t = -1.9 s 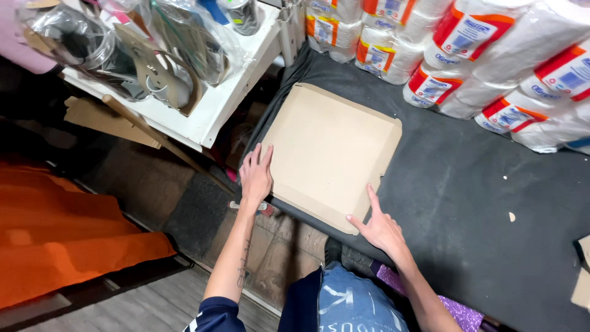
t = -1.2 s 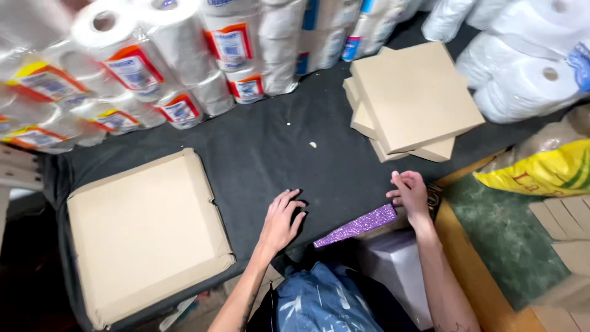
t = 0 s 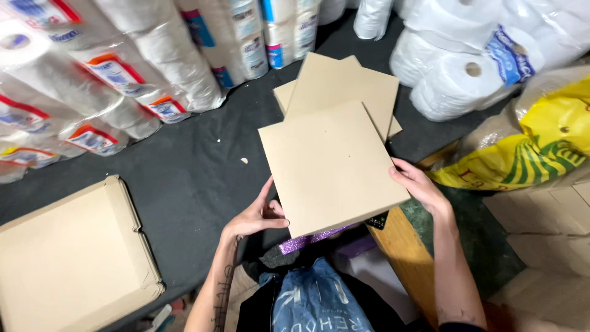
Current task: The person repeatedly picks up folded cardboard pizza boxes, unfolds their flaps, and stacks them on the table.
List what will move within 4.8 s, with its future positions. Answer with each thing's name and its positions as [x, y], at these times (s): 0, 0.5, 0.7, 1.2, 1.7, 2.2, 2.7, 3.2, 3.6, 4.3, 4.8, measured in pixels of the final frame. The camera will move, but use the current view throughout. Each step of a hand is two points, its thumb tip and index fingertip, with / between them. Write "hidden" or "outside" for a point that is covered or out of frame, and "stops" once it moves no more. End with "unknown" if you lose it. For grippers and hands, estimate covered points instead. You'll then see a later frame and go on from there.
brown cardboard pizza box: [333, 168] [266, 201] [245, 179] [236, 199] [225, 197] [224, 195] [239, 192] [227, 175] [226, 174] [233, 172] [222, 178]
left hand: [287, 228]/[274, 176] [192, 238]/[195, 223] [156, 247]/[147, 227] [154, 237]/[154, 220] [254, 246]/[245, 240] [252, 233]/[247, 243] [200, 286]/[208, 256] [236, 234]/[233, 236] [241, 231]/[241, 232] [197, 254]/[190, 244] [241, 235]/[241, 234]
right hand: [390, 166]/[389, 157] [300, 200]/[300, 189] [286, 192]/[284, 171] [276, 200]/[267, 182] [266, 237]/[265, 234] [263, 233]/[265, 232] [290, 203]/[291, 202] [246, 242]/[247, 238] [254, 230]/[255, 229] [278, 209]/[275, 206] [251, 239]/[251, 236]

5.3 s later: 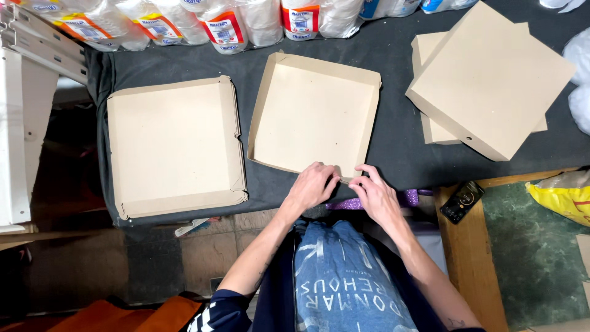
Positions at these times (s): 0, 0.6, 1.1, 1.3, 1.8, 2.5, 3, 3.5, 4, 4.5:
brown cardboard pizza box: [314, 117] [325, 114] [316, 114] [316, 112] [315, 111] [319, 119] [329, 137] [317, 153] [201, 114] [189, 147]
left hand: [339, 180]/[334, 180] [285, 173]/[284, 166] [341, 176]/[333, 180] [340, 186]/[332, 185] [340, 179]/[329, 180] [326, 185]/[331, 175] [251, 165]/[250, 160] [262, 215]/[248, 187] [131, 205]/[116, 201] [121, 204]/[109, 205]
right hand: [351, 186]/[352, 185] [374, 174]/[371, 172] [343, 189]/[347, 184] [341, 188]/[342, 187] [344, 187]/[344, 185] [369, 189]/[367, 185] [376, 151]/[382, 127] [364, 156]/[375, 148] [245, 152]/[262, 119] [206, 177]/[228, 136]

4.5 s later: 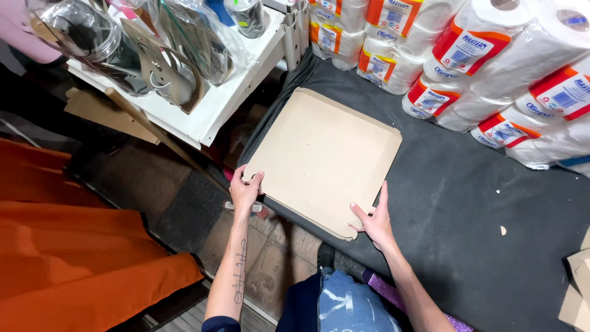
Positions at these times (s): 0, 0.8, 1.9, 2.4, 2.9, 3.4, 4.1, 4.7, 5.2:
brown cardboard pizza box: [323, 160] [309, 153] stops
brown cardboard pizza box: [582, 275] [582, 275] outside [572, 304] [492, 245] stops
left hand: [261, 173]/[249, 166] [370, 218]/[376, 208] [551, 291]/[517, 271] [460, 254]/[459, 229] [393, 222]/[415, 202] [477, 310]/[466, 295] [481, 304]/[461, 298] [479, 308]/[460, 300] [398, 257]/[401, 249]
right hand: [352, 204]/[387, 183] [473, 262]/[485, 262] outside outside/[589, 318] [512, 304]/[527, 270] [494, 323]/[494, 317] [492, 316]/[489, 310] [502, 326]/[503, 322] [533, 320]/[538, 315]

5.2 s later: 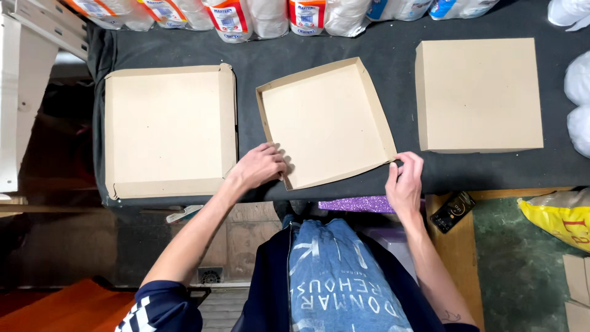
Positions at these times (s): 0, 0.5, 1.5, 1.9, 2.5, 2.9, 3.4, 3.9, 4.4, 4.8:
brown cardboard pizza box: [324, 124] [328, 112] [336, 114] [329, 113] [337, 119] [333, 112] [328, 110] [328, 111] [337, 118] [335, 117]
left hand: [282, 179]/[280, 171] [347, 176]/[342, 178] [295, 174]/[293, 167] [345, 180]/[335, 182] [293, 187]/[307, 163] [306, 177]/[304, 172] [341, 181]/[335, 180] [339, 183]/[333, 180] [269, 167]/[281, 165] [304, 174]/[311, 165]
right hand: [394, 165]/[395, 159] [357, 185]/[359, 180] [384, 177]/[389, 175] [350, 189]/[350, 187] [386, 190]/[384, 188] [358, 188]/[360, 185] [352, 187]/[350, 187] [353, 190]/[354, 188] [397, 186]/[395, 182] [396, 180]/[396, 174]

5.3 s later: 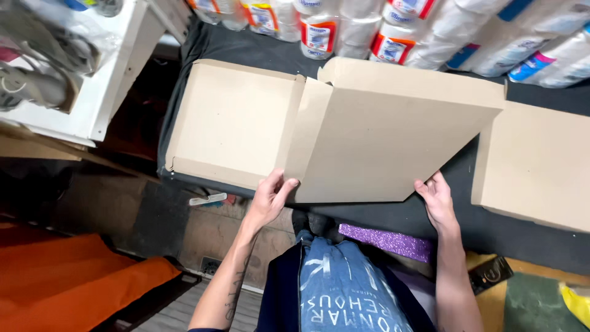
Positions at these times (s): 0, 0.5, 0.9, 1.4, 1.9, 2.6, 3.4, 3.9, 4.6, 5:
brown cardboard pizza box: [387, 134] [259, 126] [244, 127] [243, 128] stops
brown cardboard pizza box: [539, 166] [539, 166] [539, 166] [539, 166] [539, 166] [539, 166] [472, 151] [387, 159] [379, 157] [382, 158]
left hand: [292, 182]/[293, 182] [188, 167]/[167, 146] [179, 144]/[165, 140] [175, 147]/[167, 142] [258, 145]/[246, 123] [475, 208]/[467, 187] [433, 151]/[432, 139] [335, 151]/[341, 131] [417, 219]/[405, 217] [419, 219]/[406, 218]
right hand: [415, 181]/[425, 161] [328, 160]/[337, 145] [266, 164]/[294, 138] [261, 164]/[288, 138] [309, 185]/[323, 161] [576, 233]/outside [561, 211]/[548, 204] [451, 192]/[457, 172] [425, 228]/[426, 225] [435, 231]/[433, 229]

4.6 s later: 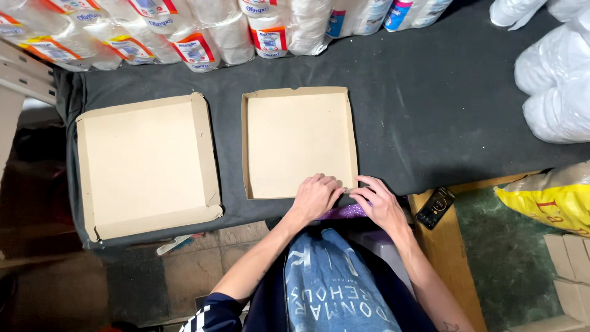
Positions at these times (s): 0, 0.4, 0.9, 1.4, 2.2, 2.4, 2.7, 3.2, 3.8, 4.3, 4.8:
brown cardboard pizza box: [299, 143] [302, 143] [310, 148] [285, 133] [303, 139] [298, 133] [283, 129] [284, 132] [304, 138] [303, 127] [302, 130]
left hand: [344, 190]/[336, 192] [344, 190]/[336, 193] [279, 205]/[274, 190] [321, 188]/[308, 190] [249, 202]/[258, 186] [270, 200]/[263, 188] [309, 189]/[299, 189] [314, 194]/[305, 194] [251, 205]/[261, 187] [316, 195]/[309, 195] [318, 196]/[314, 194]
right hand: [353, 196]/[353, 193] [362, 195]/[360, 193] [378, 176]/[379, 171] [329, 194]/[333, 187] [377, 177]/[378, 176] [349, 186]/[350, 183] [315, 201]/[316, 194] [322, 198]/[323, 196] [381, 178]/[380, 177] [316, 204]/[316, 199] [330, 204]/[329, 203]

